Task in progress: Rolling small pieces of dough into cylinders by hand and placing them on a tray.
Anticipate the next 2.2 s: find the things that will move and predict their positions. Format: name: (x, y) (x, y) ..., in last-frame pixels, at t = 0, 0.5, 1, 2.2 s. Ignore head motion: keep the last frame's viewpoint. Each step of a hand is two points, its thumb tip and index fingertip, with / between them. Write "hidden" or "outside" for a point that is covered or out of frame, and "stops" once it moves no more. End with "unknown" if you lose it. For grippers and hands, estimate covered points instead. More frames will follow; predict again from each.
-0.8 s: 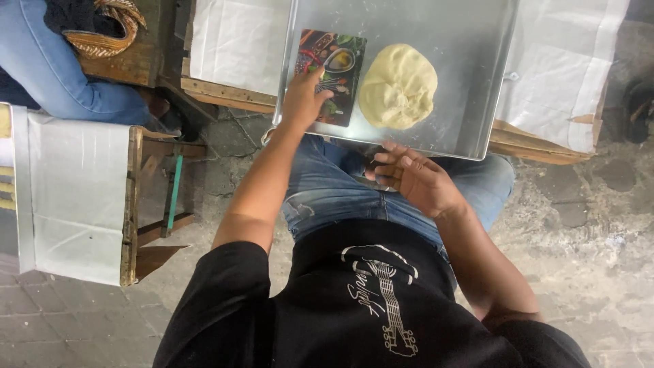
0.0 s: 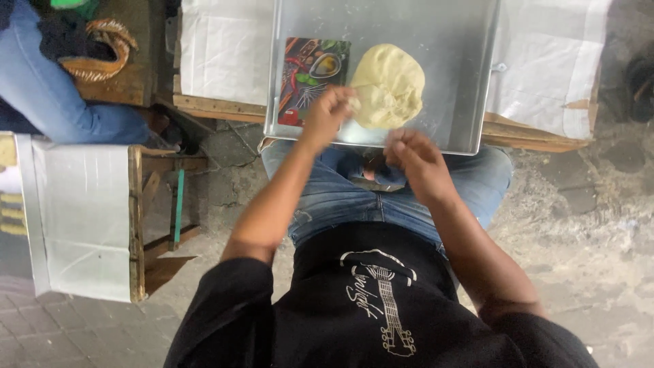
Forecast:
small piece of pale dough: (353, 103) (393, 129) (391, 137) (353, 145)
left hand: (348, 108)/(356, 93) (383, 131)/(387, 104) (384, 142)/(384, 134) (349, 144)/(352, 132)
right hand: (398, 147)/(392, 139) (375, 153)/(388, 131) (395, 153)/(396, 140) (393, 99)/(390, 96)

